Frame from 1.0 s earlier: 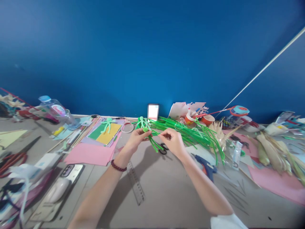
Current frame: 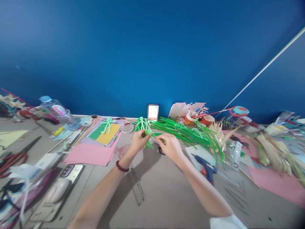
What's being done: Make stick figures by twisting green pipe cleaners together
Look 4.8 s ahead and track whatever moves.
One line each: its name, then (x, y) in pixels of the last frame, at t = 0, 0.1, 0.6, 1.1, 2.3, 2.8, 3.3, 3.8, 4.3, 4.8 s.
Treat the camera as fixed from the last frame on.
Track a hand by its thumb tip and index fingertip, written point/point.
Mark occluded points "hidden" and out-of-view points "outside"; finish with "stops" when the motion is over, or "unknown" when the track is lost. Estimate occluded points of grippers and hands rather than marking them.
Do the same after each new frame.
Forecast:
green pipe cleaner figure with loose strands: (148, 137) (148, 137) (151, 142) (147, 137) (150, 138) (152, 137) (153, 139) (155, 147) (149, 139) (152, 145)
left hand: (151, 135)/(149, 138) (151, 133)/(149, 135) (156, 140)/(155, 141) (151, 132)/(149, 134) (152, 132)/(150, 135) (153, 133)/(154, 133) (153, 131)/(153, 133) (159, 144)/(159, 146) (153, 137)/(154, 140) (156, 141)/(156, 143)
right hand: (157, 139)/(155, 141) (157, 139)/(154, 141) (162, 133)/(161, 135) (157, 138)/(156, 140) (158, 137)/(159, 139) (164, 132)/(164, 134) (161, 134)/(162, 136) (161, 137)/(161, 138) (159, 139)/(159, 141) (160, 136)/(159, 137)

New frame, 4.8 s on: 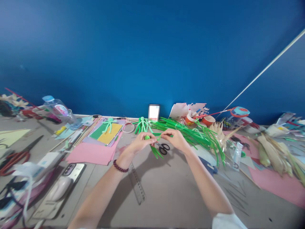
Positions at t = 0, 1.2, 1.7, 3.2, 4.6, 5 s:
left hand: (157, 140)/(157, 143) (155, 143)/(156, 145) (152, 134)/(151, 137) (154, 134)/(152, 137) (156, 134)/(158, 137) (158, 138)/(157, 140)

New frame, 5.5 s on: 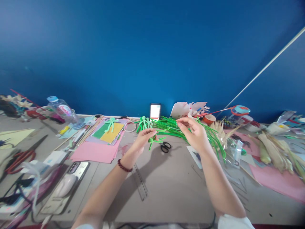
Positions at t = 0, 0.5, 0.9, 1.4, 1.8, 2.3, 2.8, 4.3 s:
green pipe cleaner figure with loose strands: (155, 136) (151, 135) (151, 134) (148, 130) (151, 134) (152, 133) (154, 136) (159, 139)
small black-handled scissors: (163, 146) (162, 145) (162, 144) (167, 140) (160, 143) (159, 142) (159, 143) (161, 144)
left hand: (157, 131)/(157, 135) (154, 128)/(153, 130) (152, 126)/(152, 129) (146, 123)/(145, 126) (152, 127)/(151, 130) (151, 127)/(149, 127) (154, 129)/(152, 131) (159, 135)/(156, 134)
right hand: (179, 125)/(176, 123) (165, 149)/(165, 148) (163, 147)/(164, 147) (163, 142)/(166, 142) (157, 145)/(159, 145) (155, 144)/(160, 145) (156, 144)/(160, 146) (157, 148)/(162, 151)

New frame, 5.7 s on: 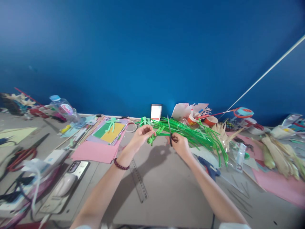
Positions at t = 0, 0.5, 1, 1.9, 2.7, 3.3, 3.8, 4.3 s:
green pipe cleaner figure with loose strands: (155, 135) (156, 131) (156, 144) (156, 145) (155, 138) stops
small black-handled scissors: (171, 135) (168, 146) (164, 151) stops
left hand: (156, 131)/(153, 132) (155, 131)/(154, 131) (156, 133)/(154, 132) (154, 128)/(162, 137) (164, 137)/(162, 138) (164, 139)/(161, 143) stops
right hand: (166, 137)/(170, 142) (167, 149)/(170, 150) (166, 147)/(166, 147) (167, 138)/(167, 139) (168, 137)/(166, 139) (167, 141)/(164, 143) stops

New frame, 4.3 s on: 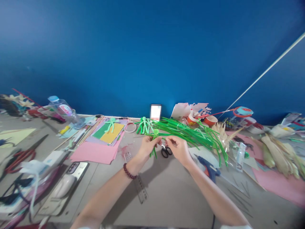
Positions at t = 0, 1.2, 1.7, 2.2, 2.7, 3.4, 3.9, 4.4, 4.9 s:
green pipe cleaner figure with loose strands: (155, 139) (164, 136) (164, 136) (165, 136) (166, 136) (168, 136) (167, 135) (168, 140) (170, 140)
left hand: (163, 137)/(161, 143) (165, 142)/(166, 140) (162, 143)/(164, 141) (164, 138)/(164, 145) (163, 144)/(163, 141) (166, 145)/(167, 151) (158, 133)/(157, 134) (157, 139)/(157, 140) (163, 144)/(167, 140)
right hand: (166, 140)/(164, 142) (167, 137)/(168, 141) (166, 138)/(168, 142) (168, 137)/(169, 138) (169, 137)/(170, 137) (171, 136)/(172, 137) (172, 136)/(173, 135) (167, 141)/(166, 141) (167, 141)/(166, 142)

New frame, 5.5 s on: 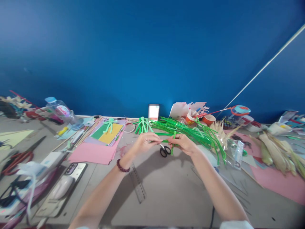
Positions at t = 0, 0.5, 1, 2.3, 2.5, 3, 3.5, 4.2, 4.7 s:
left hand: (160, 143)/(162, 143) (159, 137)/(159, 136) (158, 137)/(158, 131) (158, 138)/(159, 135) (157, 136)/(157, 135) (156, 135)/(156, 133) (155, 140)/(157, 126) (154, 138)/(157, 134) (152, 138)/(153, 135)

